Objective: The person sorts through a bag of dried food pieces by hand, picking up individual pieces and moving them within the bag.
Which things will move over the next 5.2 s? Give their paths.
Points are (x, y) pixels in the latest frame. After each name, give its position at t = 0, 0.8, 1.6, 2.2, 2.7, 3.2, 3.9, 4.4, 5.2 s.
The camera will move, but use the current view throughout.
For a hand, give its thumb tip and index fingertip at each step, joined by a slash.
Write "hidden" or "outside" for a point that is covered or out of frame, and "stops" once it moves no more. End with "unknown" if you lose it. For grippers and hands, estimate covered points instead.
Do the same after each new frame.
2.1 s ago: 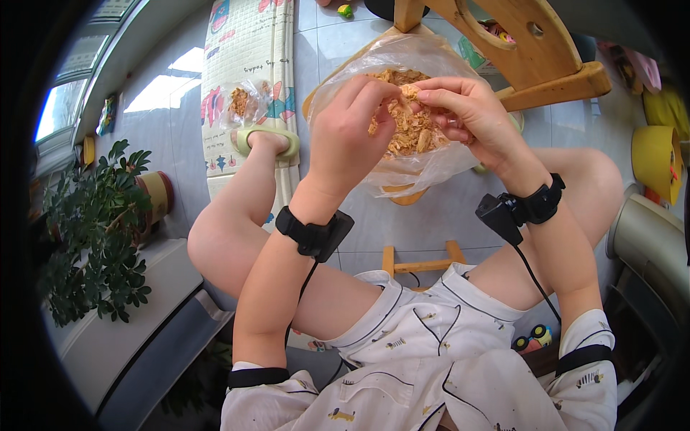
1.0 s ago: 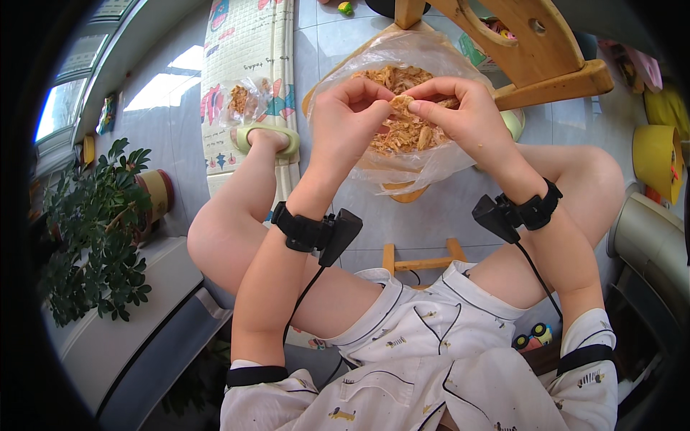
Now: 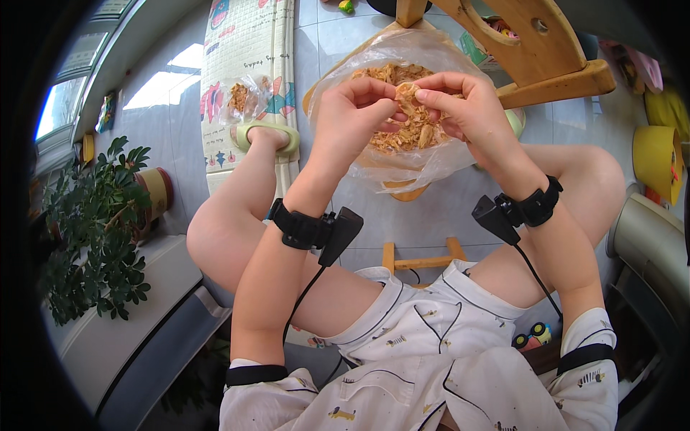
small orange dried shrimp: (408, 92) (444, 75) (443, 91) (447, 87) (446, 87) (446, 86) (453, 80) (452, 82) (447, 86)
left hand: (397, 100)/(398, 95) (399, 113)/(397, 106) (408, 117)/(400, 113) (401, 107)/(397, 106) (401, 112)/(393, 101) (397, 110)/(394, 106) (394, 98)/(392, 93) (389, 100)/(386, 94) (386, 103)/(383, 96)
right hand: (422, 95)/(414, 93) (450, 72)/(437, 68) (420, 107)/(429, 106) (419, 99)/(421, 99) (421, 98)/(420, 91) (419, 101)/(421, 97) (426, 91)/(427, 89) (427, 89)/(424, 88) (423, 94)/(422, 95)

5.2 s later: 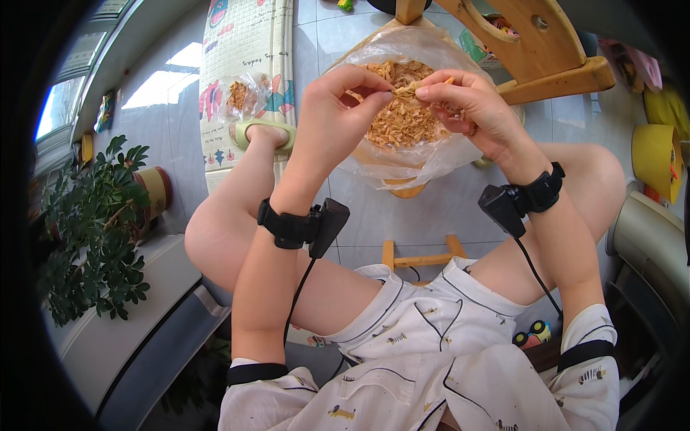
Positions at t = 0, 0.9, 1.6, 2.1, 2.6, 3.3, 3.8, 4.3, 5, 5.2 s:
small orange dried shrimp: (448, 82) (443, 83) (443, 83) (435, 87) (438, 84) (439, 82) (444, 76) stops
tan dried shrimp with shell: (408, 93) (402, 91) (398, 83) (397, 90) (403, 87) (399, 86) (400, 83) (398, 77) (403, 84) (403, 84)
left hand: (387, 98)/(384, 92) (390, 95)/(393, 98) (379, 88)/(383, 80) (387, 96)/(390, 97) (392, 89)/(390, 88) (387, 88)/(391, 94) (386, 85)/(389, 74) (385, 80)/(387, 83) (390, 91)/(387, 84) (389, 87)/(389, 94)
right hand: (424, 90)/(423, 91) (416, 99)/(415, 95) (414, 96)/(413, 90) (407, 105)/(410, 96) (409, 97)/(412, 93) (409, 98)/(411, 92) (419, 84)/(412, 80) (418, 84)/(413, 81) (421, 83)/(423, 85) (418, 89)/(421, 90)

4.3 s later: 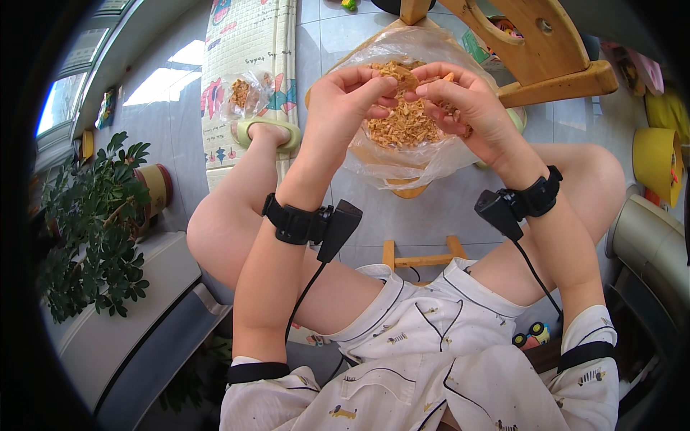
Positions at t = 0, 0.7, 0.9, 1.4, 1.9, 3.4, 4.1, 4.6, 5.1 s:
small orange dried shrimp: (447, 79) (452, 76) (450, 78) (450, 79) (446, 80) (439, 92) (440, 89) (446, 83) (450, 81)
tan dried shrimp with shell: (401, 78) (406, 84) (406, 85) (406, 84) (395, 81) (393, 102) (395, 93) (401, 82) (403, 81)
left hand: (388, 81)/(390, 84) (393, 91)/(389, 84) (392, 87)/(392, 95) (399, 90)/(397, 84) (390, 87)/(387, 81) (379, 88)/(384, 85) (383, 83)/(384, 87) (393, 88)/(390, 84) (389, 81)/(391, 79)
right hand: (421, 85)/(416, 81) (424, 83)/(425, 86) (421, 90)/(424, 91) (424, 88)/(422, 90) (419, 85)/(415, 84) (412, 102)/(412, 99) (412, 99)/(406, 95) (415, 91)/(414, 87) (421, 86)/(416, 87)

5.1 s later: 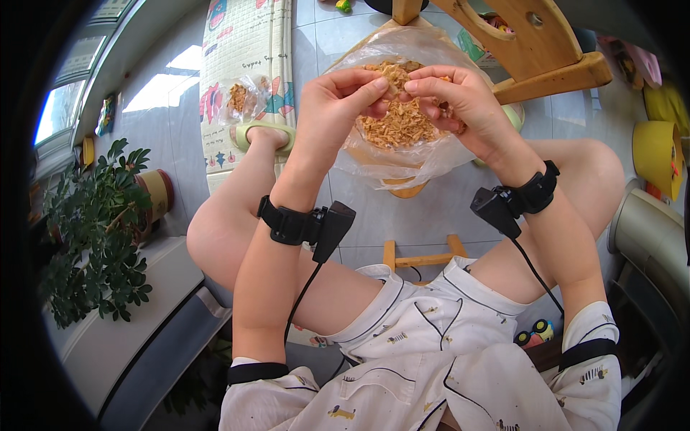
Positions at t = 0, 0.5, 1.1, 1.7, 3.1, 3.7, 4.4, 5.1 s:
small orange dried shrimp: (443, 80) (438, 86) (438, 84) (433, 92) (433, 89) (435, 85) (430, 94) (435, 85)
tan dried shrimp with shell: (396, 82) (393, 95) (391, 86) (390, 96) (390, 87) (392, 84) (391, 101) (394, 97)
left hand: (382, 82)/(385, 80) (383, 93)/(381, 96) (378, 97)/(377, 104) (374, 88)/(375, 88) (389, 92)/(383, 90) (386, 85)/(388, 76) (396, 101)/(392, 93) (381, 97)/(389, 87)
right hand: (414, 86)/(409, 87) (406, 92)/(404, 89) (407, 93)/(403, 92) (403, 105)/(401, 101) (402, 100)/(402, 97) (405, 91)/(403, 91) (402, 109)/(400, 106) (412, 99)/(408, 91)

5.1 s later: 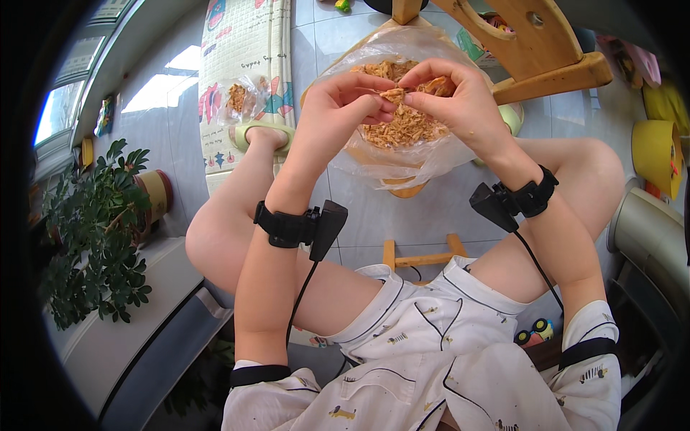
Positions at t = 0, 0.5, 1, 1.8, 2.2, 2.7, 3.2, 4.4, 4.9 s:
right hand: (411, 98)/(408, 90) (410, 87)/(408, 83) (406, 98)/(405, 94) (416, 82)/(403, 78) (402, 95)/(403, 95) (403, 88)/(403, 92) (401, 96)/(405, 96) (410, 85)/(410, 91) (406, 96)/(407, 96)

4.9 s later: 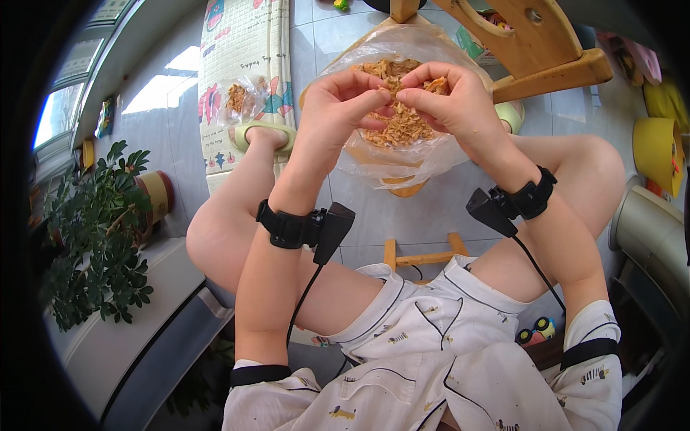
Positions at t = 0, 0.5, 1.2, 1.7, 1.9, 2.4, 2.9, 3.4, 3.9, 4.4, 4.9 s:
small orange dried shrimp: (437, 84) (434, 85) (436, 84) (438, 83) (440, 79) (444, 79) (434, 89) (437, 85) (436, 85) (449, 81) (466, 79)
tan dried shrimp with shell: (394, 89) (389, 91) (399, 83) (403, 83) (397, 79) (400, 81) (393, 90) (393, 90) (417, 74) (447, 76) (458, 78)
left hand: (386, 93)/(385, 88) (386, 93)/(384, 86) (387, 89)/(384, 84) (394, 91)/(389, 92) (388, 90)/(383, 83) (382, 89)/(381, 82) (384, 93)/(383, 88) (381, 92)/(382, 87) (363, 88)/(366, 81) (393, 135)/(403, 122) (367, 103)/(369, 94)
right hand: (404, 95)/(405, 95) (403, 94)/(404, 95) (411, 83)/(405, 89) (410, 90)/(406, 89) (413, 82)/(402, 82) (413, 85)/(406, 77) (403, 97)/(402, 89) (404, 95)/(399, 86) (435, 66)/(417, 66) (447, 62)/(430, 70) (433, 88)/(427, 86)

